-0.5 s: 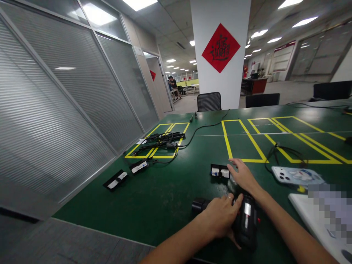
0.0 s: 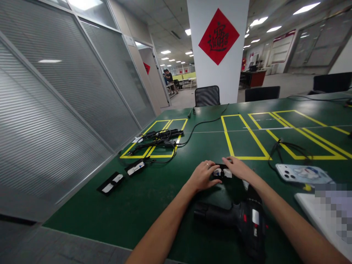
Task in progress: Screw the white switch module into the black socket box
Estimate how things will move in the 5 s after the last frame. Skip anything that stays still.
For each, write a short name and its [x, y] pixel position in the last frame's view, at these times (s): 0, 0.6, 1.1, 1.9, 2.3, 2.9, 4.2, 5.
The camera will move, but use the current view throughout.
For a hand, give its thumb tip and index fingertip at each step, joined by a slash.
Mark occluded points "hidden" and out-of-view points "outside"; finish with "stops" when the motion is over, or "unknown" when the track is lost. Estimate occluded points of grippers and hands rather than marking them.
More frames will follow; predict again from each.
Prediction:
black socket box: [222, 169] [221, 167] [221, 167] [221, 167] [220, 166] [215, 172] [169, 178] [168, 182]
white switch module: [222, 173] [225, 173] [222, 172] [221, 172] [220, 171] [220, 169] [219, 167] [161, 166]
small black retaining clip: [222, 174] [222, 173] [193, 160] [187, 163] [184, 165] stops
left hand: [220, 178]/[222, 168] [223, 180]/[225, 171] [198, 165]/[198, 159] [199, 163]/[200, 156] [215, 173]/[216, 166] [216, 174]/[217, 167] [181, 172]/[171, 160] [168, 167]/[161, 164]
right hand: [223, 159]/[225, 159] [226, 166]/[223, 166] [227, 166]/[224, 166] [226, 165]/[224, 165] [227, 164]/[223, 163] [225, 168]/[221, 166] [224, 169]/[221, 166] [222, 172]/[218, 166]

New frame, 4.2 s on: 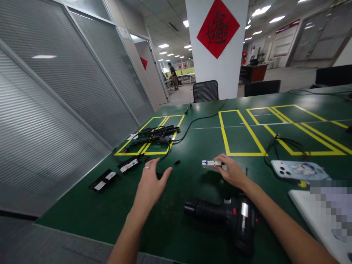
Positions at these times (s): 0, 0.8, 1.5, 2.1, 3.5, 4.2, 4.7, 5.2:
black socket box: [158, 177] [156, 181] [156, 181] [159, 181] [161, 183] [163, 183] stops
white switch module: [213, 164] [153, 164] [150, 174] [155, 175] [150, 181] [150, 184] [149, 182] [157, 183]
left hand: [171, 170]/[162, 158] [158, 164]/[153, 161] [152, 176]/[148, 178] [158, 181]/[156, 177] [159, 181]/[150, 174] [151, 173]/[154, 169] [160, 182]/[155, 177] unknown
right hand: [218, 167]/[214, 164] [216, 169]/[211, 163] [215, 172]/[212, 168] [216, 171]/[213, 169] [215, 169]/[213, 167] [159, 189]/[157, 188] [157, 193]/[161, 194] [179, 162]/[179, 159]

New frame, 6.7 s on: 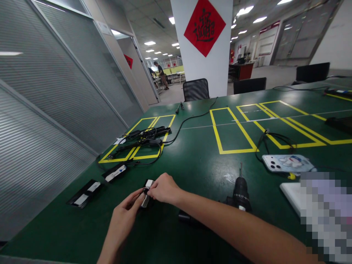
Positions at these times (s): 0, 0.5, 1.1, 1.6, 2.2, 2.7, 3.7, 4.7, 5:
white switch module: [147, 193] [148, 192] [145, 193] [145, 194] [145, 196] [147, 196] [149, 195] [150, 198] [153, 198]
small black retaining clip: [146, 191] [147, 192] [144, 191] [142, 193] [143, 195] [145, 194] [148, 193] [149, 195] [152, 196]
left hand: [145, 194]/[144, 190] [146, 191]/[146, 189] [142, 192]/[143, 189] [141, 191]/[144, 191] [142, 193]/[144, 193] [141, 197]/[143, 193] [143, 196]/[144, 191] [148, 192]/[150, 190] [150, 194]/[152, 190]
right hand: [149, 195]/[149, 194] [150, 193]/[151, 190] [148, 192]/[147, 190] [147, 193]/[148, 190] [145, 199]/[150, 195] [149, 196]/[151, 193] [149, 194]/[151, 193] [150, 199]/[153, 197] [152, 201]/[162, 181]

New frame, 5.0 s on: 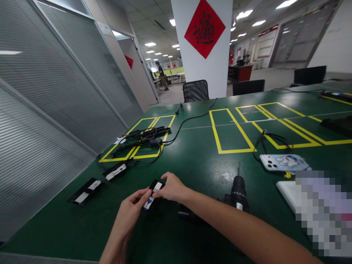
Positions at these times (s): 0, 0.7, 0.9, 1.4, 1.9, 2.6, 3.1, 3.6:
black cordless drill: [229, 211] [229, 211] [229, 211] [229, 211] [229, 211] [230, 217] [220, 234] [115, 238]
black socket box: [153, 193] [175, 173] [196, 162] [210, 163] [210, 166] stops
white switch module: [153, 196] [175, 177] [197, 166] [210, 165] [210, 168] stops
small black retaining clip: [152, 194] [173, 176] [193, 166] [207, 166] [208, 170] stops
left hand: [151, 191]/[153, 188] [174, 176]/[176, 172] [196, 165]/[198, 161] [209, 169]/[211, 161] [211, 170]/[213, 161] [224, 239]/[230, 202] [211, 250]/[215, 206] [130, 260]/[146, 215]
right hand: [152, 198]/[163, 179] [175, 182]/[179, 173] [195, 171]/[199, 163] [209, 170]/[213, 167] [211, 171]/[214, 162] [226, 153]/[224, 152] [240, 148]/[235, 146] [218, 159]/[216, 156]

